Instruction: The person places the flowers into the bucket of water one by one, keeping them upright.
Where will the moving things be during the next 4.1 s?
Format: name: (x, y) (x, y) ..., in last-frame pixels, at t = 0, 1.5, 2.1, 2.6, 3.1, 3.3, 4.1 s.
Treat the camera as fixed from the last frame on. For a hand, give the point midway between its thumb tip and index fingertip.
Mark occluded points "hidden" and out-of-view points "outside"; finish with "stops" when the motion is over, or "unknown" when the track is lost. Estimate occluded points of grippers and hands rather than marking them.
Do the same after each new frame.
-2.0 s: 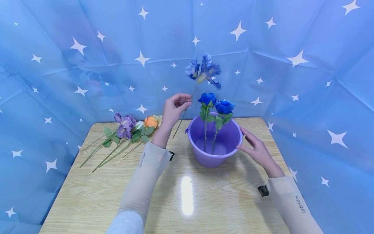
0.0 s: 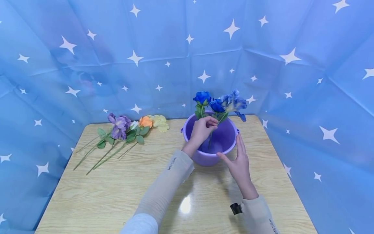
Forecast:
blue iris flower: (235, 105) (237, 128) stops
left hand: (223, 125) (200, 116) (173, 117) (151, 121) (132, 127) (127, 132) (125, 146)

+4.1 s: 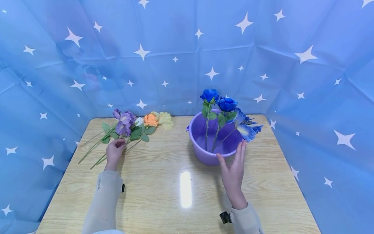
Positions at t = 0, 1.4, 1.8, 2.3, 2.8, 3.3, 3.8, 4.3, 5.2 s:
orange rose: (150, 121) (150, 120) (152, 116) (157, 108) (164, 102) (180, 98) (205, 87) (232, 69) (252, 61)
left hand: (129, 143) (128, 145) (128, 140) (133, 135) (141, 131) (154, 127) (176, 119) (198, 109) (222, 108)

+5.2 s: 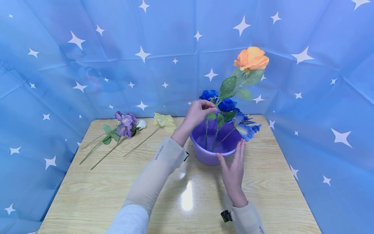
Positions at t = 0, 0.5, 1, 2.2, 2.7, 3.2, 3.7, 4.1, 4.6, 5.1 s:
orange rose: (250, 62) (245, 55) (243, 72) (245, 101) stops
left hand: (221, 108) (225, 106) (224, 118) (210, 120) (193, 113) (176, 113) (164, 120) (159, 126) (154, 133) (152, 138)

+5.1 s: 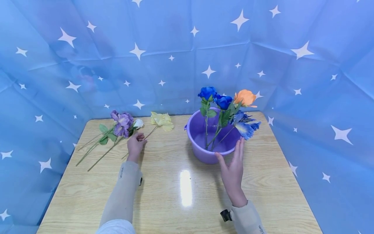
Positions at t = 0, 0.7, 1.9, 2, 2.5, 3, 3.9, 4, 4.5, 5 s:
pale yellow flower: (162, 120) (161, 121) (167, 103) (169, 102) (177, 93) (185, 82) (210, 69) (215, 67) (222, 59) (225, 70)
left hand: (149, 137) (151, 142) (157, 127) (159, 126) (165, 120) (173, 113) (195, 104) (198, 103) (210, 100) (214, 107)

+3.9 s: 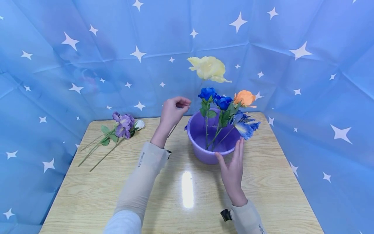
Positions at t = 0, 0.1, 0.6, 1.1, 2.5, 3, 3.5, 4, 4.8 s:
pale yellow flower: (209, 70) (213, 68) (220, 60) (223, 70) (214, 102) stops
left hand: (194, 105) (198, 104) (209, 100) (214, 107) (202, 115) (187, 111) (172, 112) (156, 117) (124, 135)

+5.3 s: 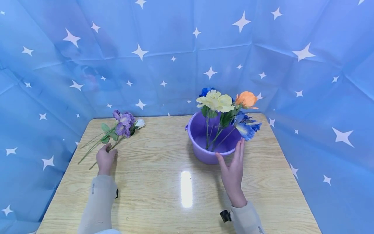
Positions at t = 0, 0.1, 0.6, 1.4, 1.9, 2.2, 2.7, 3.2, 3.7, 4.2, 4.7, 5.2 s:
white rose: (140, 123) (140, 123) (144, 124) (158, 115) (162, 105) (163, 98) (168, 89) (179, 83) (192, 77) (208, 69) (226, 60) (241, 55)
left hand: (117, 147) (117, 148) (122, 151) (138, 144) (142, 137) (145, 133) (151, 127) (158, 123) (168, 118) (179, 113) (192, 107) (204, 105)

